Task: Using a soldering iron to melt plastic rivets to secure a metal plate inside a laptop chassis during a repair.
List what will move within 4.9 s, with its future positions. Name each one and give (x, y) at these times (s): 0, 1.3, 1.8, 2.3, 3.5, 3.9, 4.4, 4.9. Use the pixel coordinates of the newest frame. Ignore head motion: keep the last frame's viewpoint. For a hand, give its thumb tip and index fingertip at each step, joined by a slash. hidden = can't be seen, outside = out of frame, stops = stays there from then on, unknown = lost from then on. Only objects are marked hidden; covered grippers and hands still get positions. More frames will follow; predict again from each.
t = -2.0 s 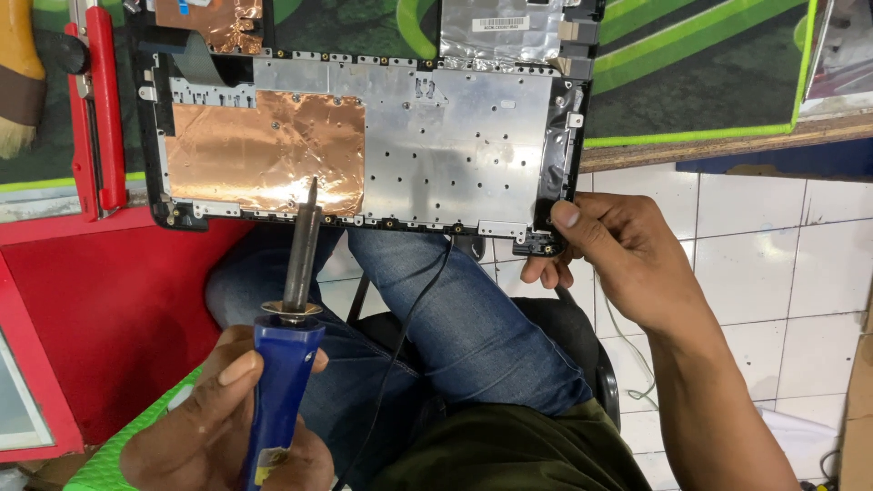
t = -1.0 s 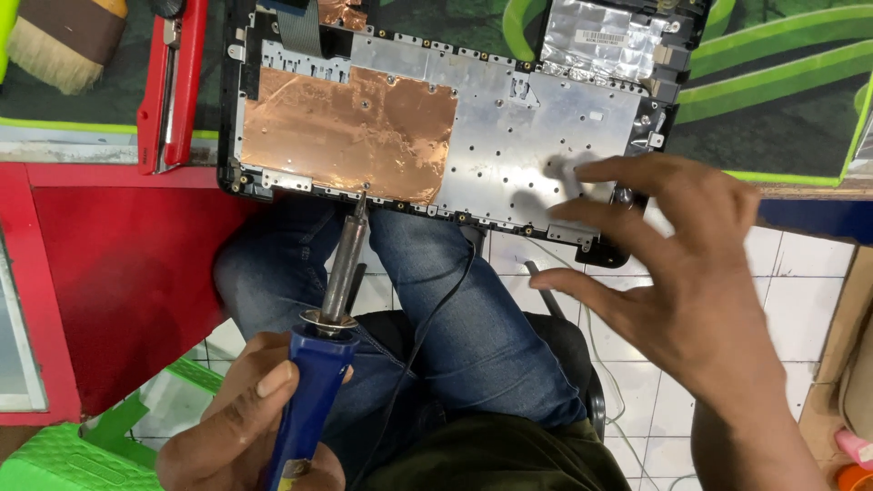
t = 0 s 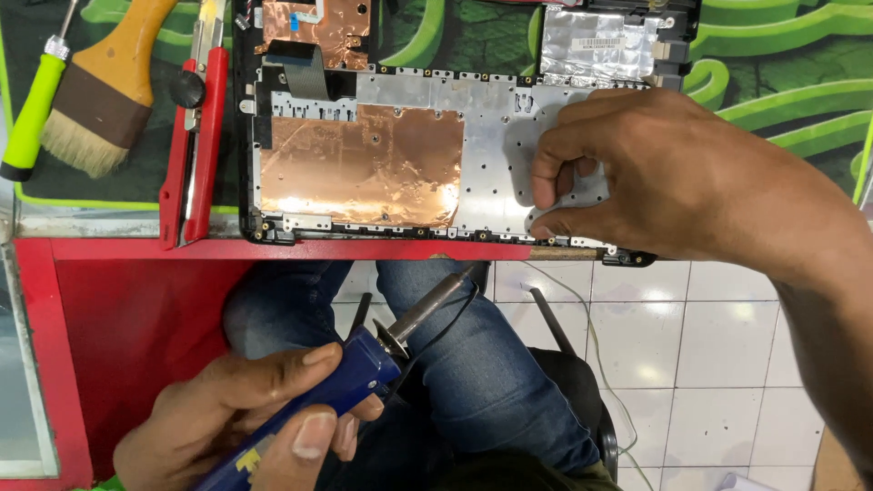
blue soldering iron: (357, 371) (426, 302) (360, 327) (375, 316) (386, 305) (401, 321) (303, 309) (322, 321)
left hand: (335, 369)/(355, 346) (471, 285)/(461, 271) (429, 318)/(430, 264) (400, 333)/(370, 266) (440, 290)/(403, 284) (456, 297)/(424, 284) (398, 287)/(362, 285) (394, 291)/(354, 306)
right hand: (548, 225)/(550, 206) (550, 248)/(541, 235) (550, 239)/(545, 229) (546, 223)/(546, 224) (542, 232)/(549, 227) (541, 226)/(550, 231) (534, 229)/(515, 223) (565, 238)/(505, 234)

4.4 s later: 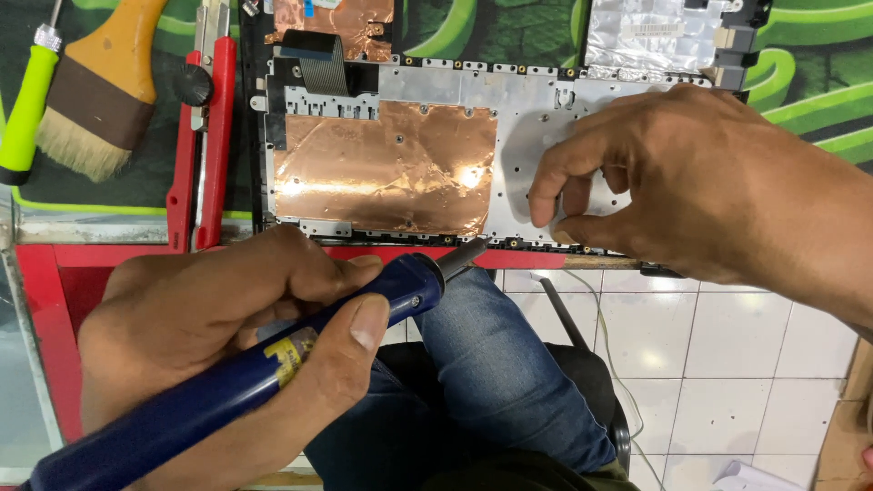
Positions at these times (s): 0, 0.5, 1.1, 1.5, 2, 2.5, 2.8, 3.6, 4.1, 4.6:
blue soldering iron: (321, 334) (341, 346) (372, 353) (309, 381) (288, 368) (309, 359) (321, 350) (343, 352) (253, 392) (213, 410)
left hand: (426, 309)/(385, 304) (421, 312)/(376, 328) (442, 313)/(403, 314) (423, 320)/(376, 310) (367, 328)/(319, 344) (392, 320)/(332, 341) (392, 311)/(341, 329) (415, 306)/(363, 305) (391, 344)/(350, 356) (314, 349)/(266, 356)
right hand: (563, 231)/(542, 225) (595, 240)/(530, 235) (583, 237)/(511, 244) (582, 236)/(517, 246) (584, 238)/(532, 250) (594, 221)/(497, 229) (593, 230)/(506, 234) (618, 224)/(503, 241) (625, 223)/(503, 236) (624, 208)/(454, 200)

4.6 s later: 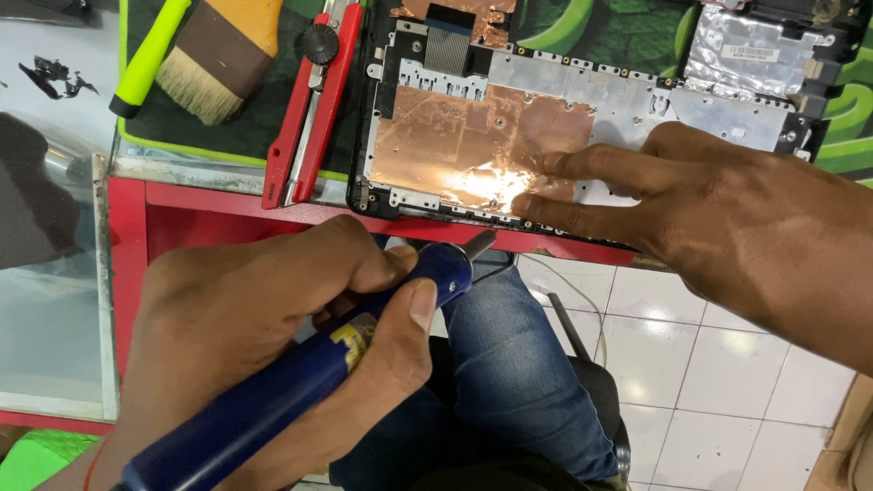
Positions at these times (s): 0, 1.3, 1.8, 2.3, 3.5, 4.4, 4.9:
blue soldering iron: (348, 344) (375, 279) (325, 279) (330, 268) (275, 287) (314, 288) (290, 297)
left hand: (442, 300)/(397, 301) (459, 255)/(401, 258) (420, 248)/(370, 263) (415, 237)/(368, 258) (398, 259)/(348, 265) (391, 249)/(343, 263) (394, 295)/(348, 294)
right hand: (691, 220)/(534, 191) (616, 244)/(521, 201) (625, 255)/(530, 218) (616, 250)/(520, 212) (619, 224)/(500, 197) (587, 232)/(490, 196) (598, 215)/(479, 190)

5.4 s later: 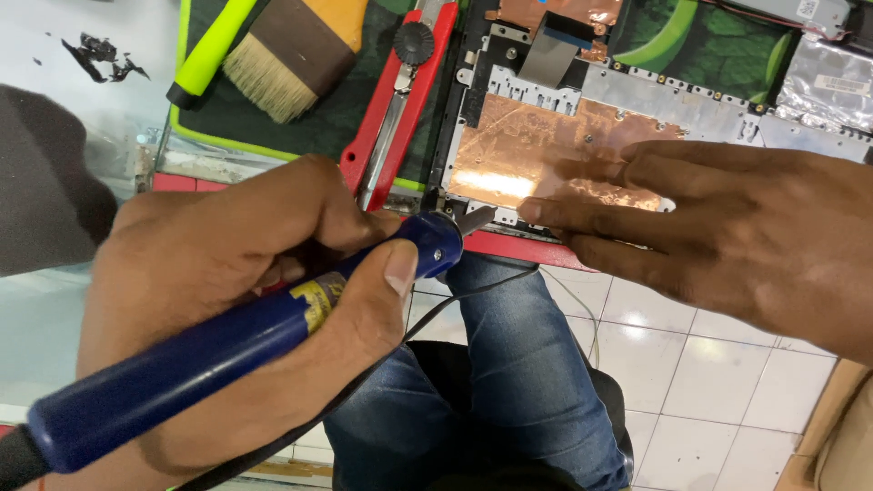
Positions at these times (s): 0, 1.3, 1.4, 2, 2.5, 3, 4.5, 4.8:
blue soldering iron: (307, 307) (572, 235) (585, 225) (569, 211) (594, 224) (736, 339) (827, 341) (830, 348)
left hand: (365, 446)/(337, 396) (648, 316)/(606, 270) (654, 293)/(615, 250) (616, 260)/(602, 224) (638, 259)/(625, 229) (812, 376)/(779, 349) (496, 166)/(490, 190) (527, 195)/(518, 211)
right hand: (669, 247)/(565, 225) (669, 276)/(633, 203) (665, 263)/(643, 198) (687, 230)/(672, 185) (694, 250)/(702, 200) (686, 476)/(660, 415) (751, 387)/(739, 372) (764, 400)/(743, 382)

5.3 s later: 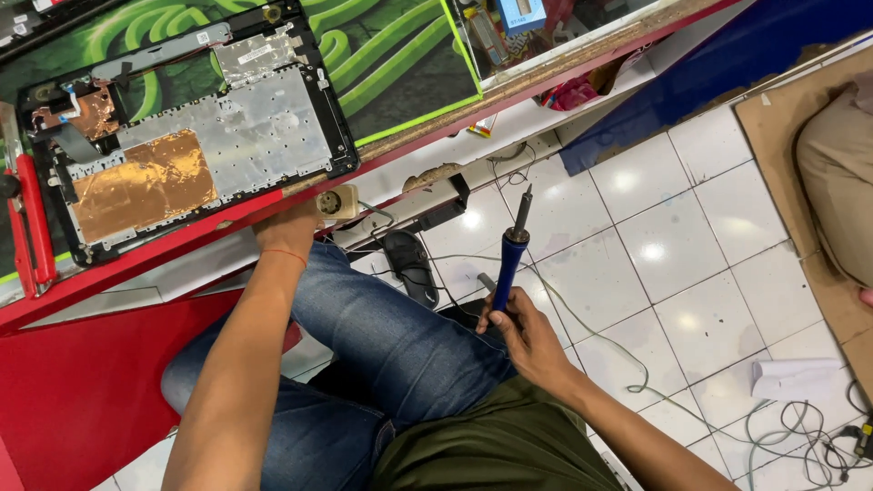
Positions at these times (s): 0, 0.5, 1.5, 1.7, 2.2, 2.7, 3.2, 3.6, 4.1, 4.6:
blue soldering iron: (511, 256) (628, 265) outside outside (505, 475) (575, 405) (732, 364) (731, 241) (659, 175) (602, 151)
left hand: (382, 208)/(377, 220) (455, 197)/(428, 183) outside (75, 342)/(75, 351) (265, 281)/(260, 266) (317, 266)/(314, 243) (428, 263)/(428, 247) (563, 228)/(578, 206) (618, 62)/(670, 50) (627, 75)/(661, 49)
right hand: (492, 312)/(485, 304) (579, 276)/(573, 265) (535, 305)/(532, 292) (508, 302)/(504, 291) (527, 282)/(526, 265) (535, 264)/(536, 250) (594, 259)/(592, 246) (629, 258)/(627, 249) (616, 239)/(609, 228) (577, 214)/(576, 211)

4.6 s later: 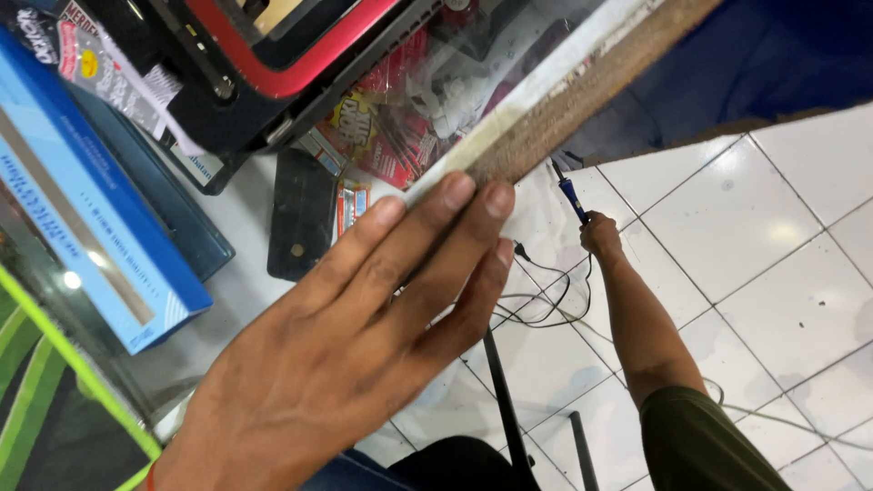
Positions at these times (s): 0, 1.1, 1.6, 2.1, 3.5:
blue soldering iron: (570, 194) (533, 205) (533, 205) hidden hidden
left hand: (451, 303)/(505, 240) (430, 299)/(500, 249) (429, 250)/(461, 245) outside outside
right hand: (583, 226)/(582, 219) (548, 268)/(557, 249) (521, 308)/(523, 324) (468, 408)/(470, 416) outside

